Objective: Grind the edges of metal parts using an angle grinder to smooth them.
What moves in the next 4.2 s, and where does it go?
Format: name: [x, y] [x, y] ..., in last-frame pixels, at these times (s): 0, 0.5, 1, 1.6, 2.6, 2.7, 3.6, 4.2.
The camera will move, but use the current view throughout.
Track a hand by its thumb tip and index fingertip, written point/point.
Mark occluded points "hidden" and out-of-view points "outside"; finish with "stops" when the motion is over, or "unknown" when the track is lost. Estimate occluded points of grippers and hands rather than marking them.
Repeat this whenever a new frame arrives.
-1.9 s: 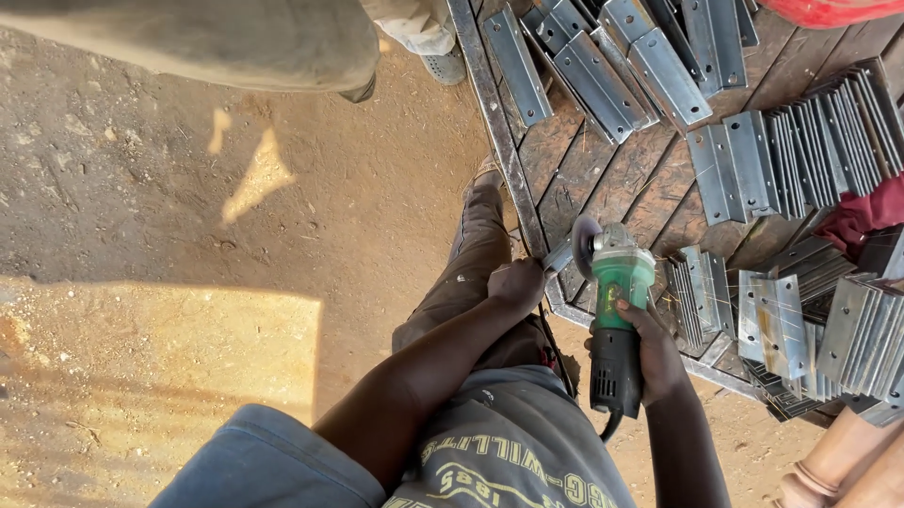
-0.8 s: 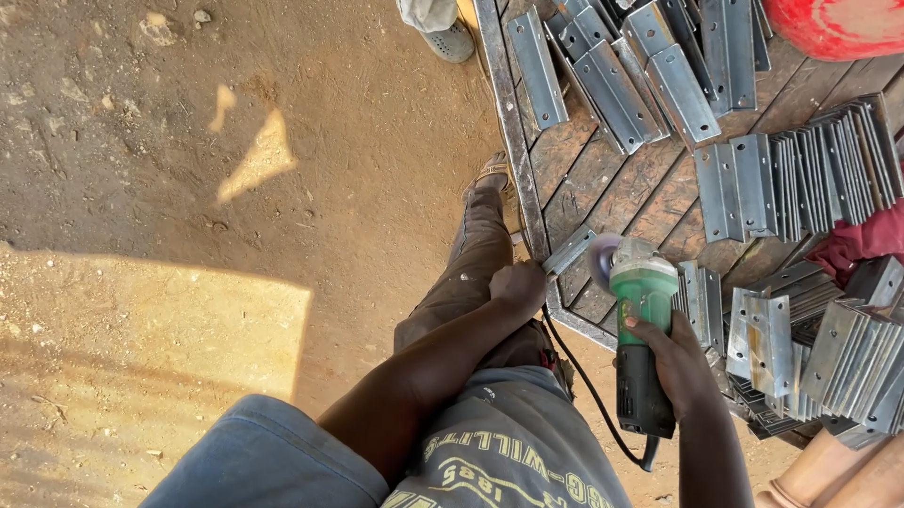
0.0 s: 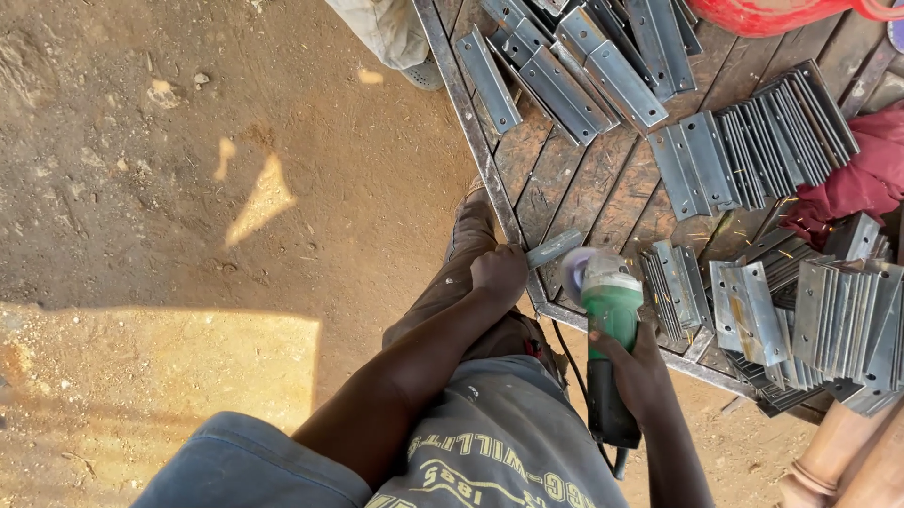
green and black angle grinder: [610, 339] [605, 329] [657, 383] [701, 425] [690, 471] [687, 460] [684, 418] [692, 385]
steel angle bracket with holes: [549, 251] [545, 251] [548, 249] [606, 245] [631, 282] [637, 278] [685, 241] [664, 222]
left hand: [514, 263]/[511, 257] [513, 262]/[505, 255] [535, 260]/[524, 247] [604, 279]/[609, 252] [592, 307]/[610, 274] [582, 285]/[612, 266] [643, 244]/[679, 249] [633, 217]/[658, 225]
right hand: [596, 336]/[613, 334] [583, 320]/[605, 325] [651, 388]/[654, 375] [694, 433]/[704, 402] [675, 478]/[683, 469] [669, 468]/[678, 458] [665, 418]/[677, 415] [682, 377]/[685, 381]

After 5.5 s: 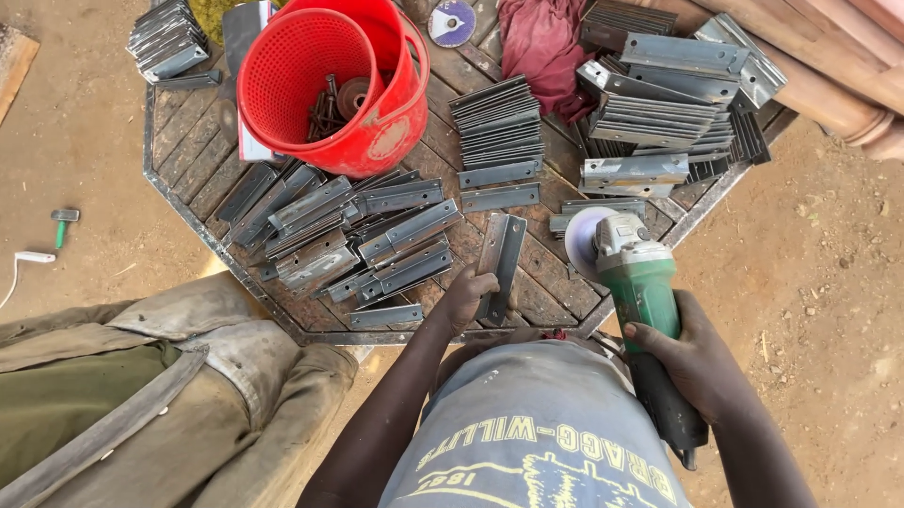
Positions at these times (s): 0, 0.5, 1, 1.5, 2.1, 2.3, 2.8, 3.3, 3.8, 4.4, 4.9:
green and black angle grinder: [644, 317] [654, 317] [644, 305] [658, 299] [655, 304] [667, 309] [659, 310] [657, 309] [647, 311] [643, 309] [669, 326]
steel angle bracket with holes: [499, 264] [516, 273] [536, 270] [530, 253] [530, 241] [528, 240] [528, 242] [525, 248] [524, 255] [532, 245] [479, 225]
left hand: [499, 287]/[512, 296] [513, 271]/[516, 275] [532, 262]/[512, 276] [527, 250]/[525, 242] [529, 237]/[523, 226] [526, 236]/[519, 224] [519, 233]/[518, 231] [503, 242]/[509, 234] [501, 248]/[511, 239] [527, 237]/[523, 239] [490, 225]/[489, 216]
right hand: [631, 326]/[644, 309] [635, 324]/[657, 310] [612, 320]/[652, 293] [643, 315]/[658, 293] [651, 318]/[647, 295] [663, 321]/[652, 300] [633, 327]/[634, 297] [620, 328]/[639, 306] [611, 333]/[635, 315] [623, 334]/[650, 303] [653, 337]/[672, 327]

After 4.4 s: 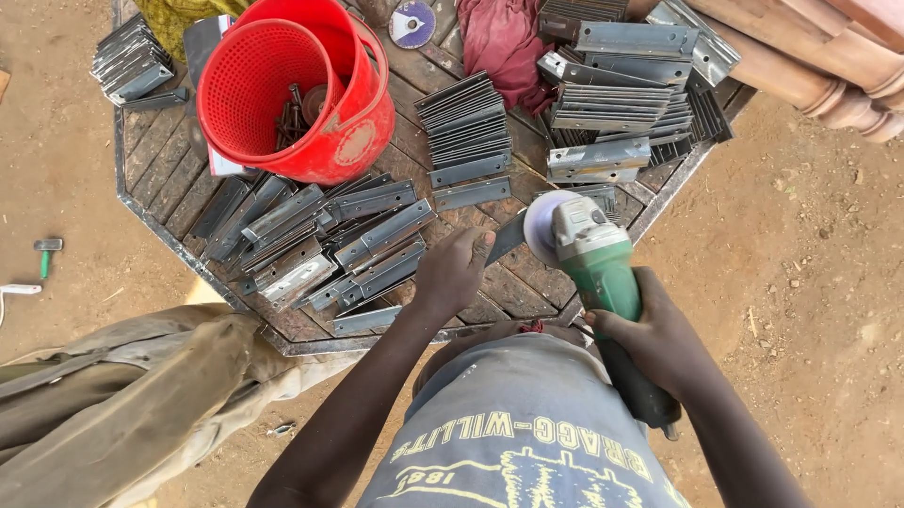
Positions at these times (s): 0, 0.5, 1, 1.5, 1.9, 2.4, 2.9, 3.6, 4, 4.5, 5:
green and black angle grinder: [606, 294] [634, 309] [607, 308] [569, 302] [587, 295] [603, 304] [713, 353] [738, 290] [630, 254] [564, 304] [546, 311]
steel angle bracket with holes: [501, 240] [451, 224] [441, 214] [442, 212] [416, 285] [285, 217] stops
steel angle bracket with holes: [593, 193] [593, 193] [593, 193] [593, 193] [593, 193] [593, 193] [593, 193] [559, 192] [498, 283] [477, 292] [471, 290]
left hand: [490, 232]/[489, 234] [456, 222]/[455, 215] [422, 198]/[424, 194] [431, 202]/[423, 198] [388, 269]/[405, 280] [289, 234]/[327, 230] [557, 210]/[560, 217] [533, 190]/[538, 204] [505, 272]/[471, 285] [489, 321]/[460, 291] [454, 315]/[445, 293]
right hand: [586, 320]/[614, 287] [618, 320]/[638, 309] [596, 329]/[612, 306] [560, 322]/[573, 284] [575, 313]/[592, 307] [590, 320]/[603, 310] [698, 359]/[706, 362] [725, 298]/[734, 302] [618, 274]/[628, 261] [552, 322]/[571, 311] [530, 324]/[551, 312]

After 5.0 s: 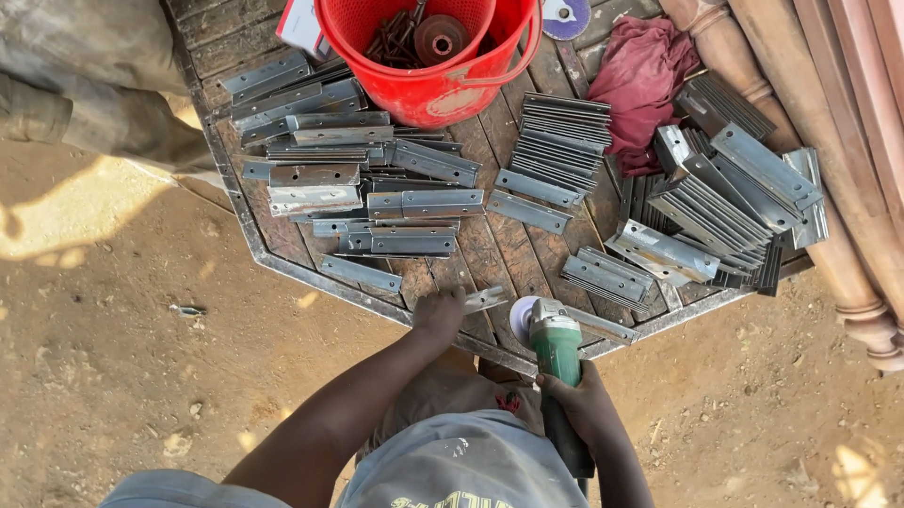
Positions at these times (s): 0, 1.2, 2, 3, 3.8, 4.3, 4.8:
green and black angle grinder: [559, 373] [541, 355] [571, 396] [527, 352] [518, 339] [522, 348] [559, 374]
steel angle bracket with holes: [479, 301] [477, 306] [467, 310] [466, 298] [464, 294] stops
left hand: [447, 313]/[450, 288] [457, 307]/[457, 294] [472, 303]/[448, 292] [453, 285]/[441, 307] [460, 278]/[443, 284] [444, 291]/[436, 307] [458, 272]/[448, 277]
right hand: [541, 378]/[560, 373] [517, 368]/[550, 349] [554, 403]/[573, 403] [494, 361]/[523, 355] [508, 347]/[520, 339] [510, 358]/[526, 345] [544, 387]/[562, 382]

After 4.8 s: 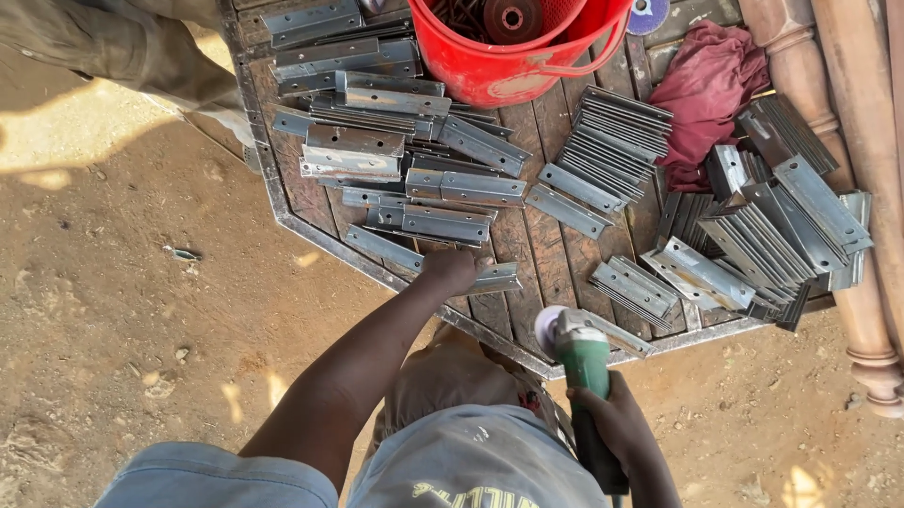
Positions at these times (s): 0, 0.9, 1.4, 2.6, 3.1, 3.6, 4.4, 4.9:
green and black angle grinder: [588, 381] [580, 380] [559, 362] [567, 351] [566, 352] [564, 353] [566, 341] [569, 337]
steel angle bracket with holes: [489, 278] [504, 309] stops
left hand: [488, 260]/[474, 262] [499, 307]/[492, 331] [488, 312]/[482, 308] [492, 310]/[482, 310] [491, 313]/[482, 313] [493, 313]/[487, 318] [492, 318]/[483, 314] [496, 310]/[487, 315]
right hand: [573, 392]/[587, 389] [571, 383]/[574, 382] [532, 360]/[545, 356] [545, 345]/[556, 340] [539, 349]/[553, 343] [537, 351]/[551, 346] [534, 337]/[557, 329] [539, 334]/[562, 333]

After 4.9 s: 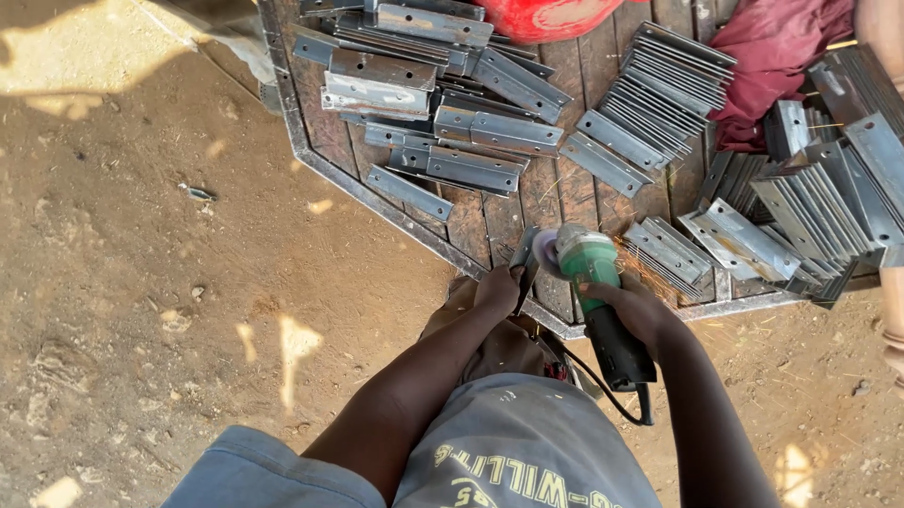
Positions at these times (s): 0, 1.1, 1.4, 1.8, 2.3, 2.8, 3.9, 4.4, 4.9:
green and black angle grinder: [599, 295] [596, 287] [607, 300] [601, 296] [593, 293] [601, 306] [584, 287] [611, 319] [575, 302]
left hand: [517, 267]/[506, 272] [515, 273]/[508, 273] [518, 259]/[513, 274] [520, 256]/[520, 279] [523, 257]/[520, 278] [517, 248]/[520, 284] [515, 250]/[521, 284] [499, 277]/[493, 278] [500, 272]/[495, 276]
right hand: [569, 289]/[590, 292] [573, 283]/[589, 286] [612, 290]/[591, 306] [609, 285]/[581, 302] [596, 285]/[580, 298] [605, 303]/[589, 321] [559, 283]/[577, 284] [586, 321]/[613, 321] [554, 310]/[589, 303]

